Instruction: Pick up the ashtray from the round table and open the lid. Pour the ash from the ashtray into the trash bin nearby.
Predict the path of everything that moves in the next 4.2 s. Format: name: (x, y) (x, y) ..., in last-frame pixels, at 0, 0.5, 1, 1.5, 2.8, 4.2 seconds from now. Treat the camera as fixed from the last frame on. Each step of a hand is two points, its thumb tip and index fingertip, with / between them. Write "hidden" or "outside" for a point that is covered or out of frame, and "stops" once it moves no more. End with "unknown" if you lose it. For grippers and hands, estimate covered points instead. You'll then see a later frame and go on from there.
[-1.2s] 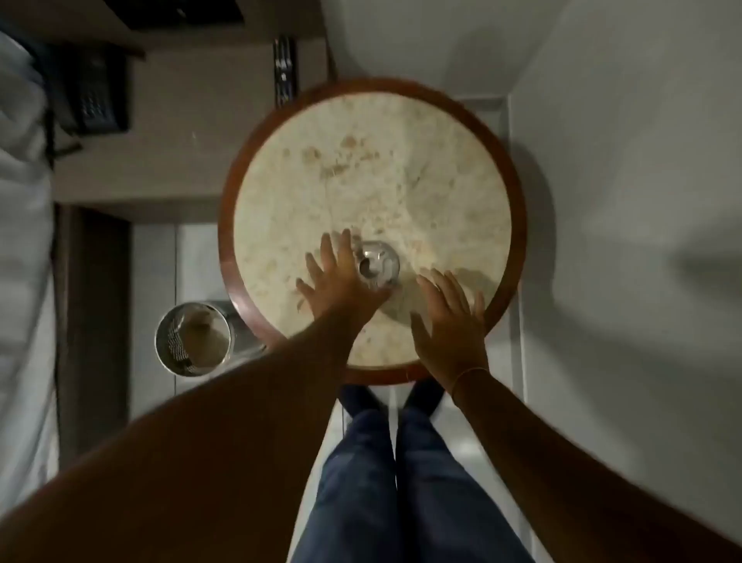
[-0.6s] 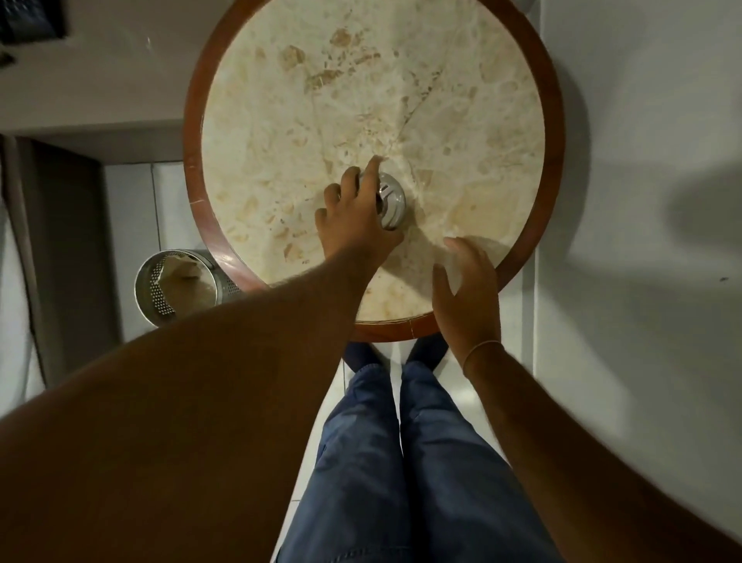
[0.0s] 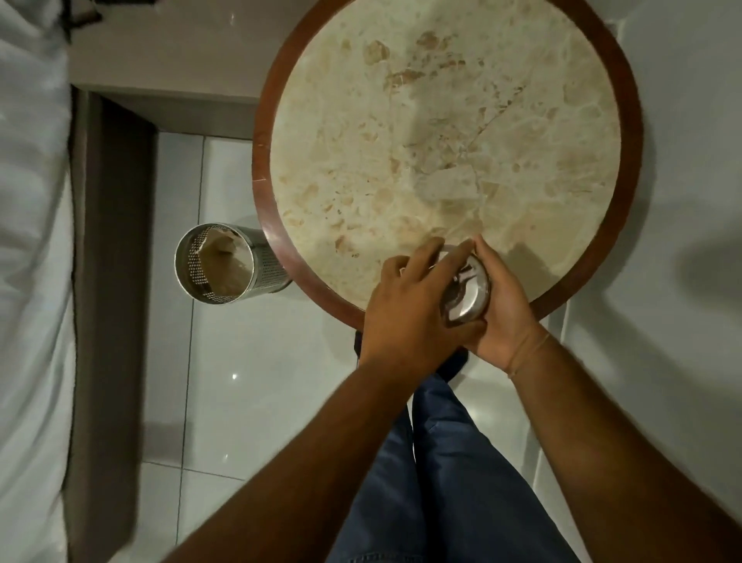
metal ashtray lid with hole: (459, 286) (279, 308) (199, 401) (199, 399) (206, 409) (246, 311)
metal ashtray bowl: (465, 289) (357, 287) (234, 270) (173, 263) (143, 275) (283, 294)
left hand: (481, 322)/(464, 235) (325, 311)/(256, 270) (226, 386)/(171, 378) (211, 384)/(174, 384) (212, 394)/(184, 395) (278, 323)/(230, 272)
right hand: (474, 238)/(427, 251) (355, 247)/(325, 267) (218, 238)/(228, 254) (157, 279)/(172, 250) (153, 297)/(144, 265) (281, 268)/(262, 292)

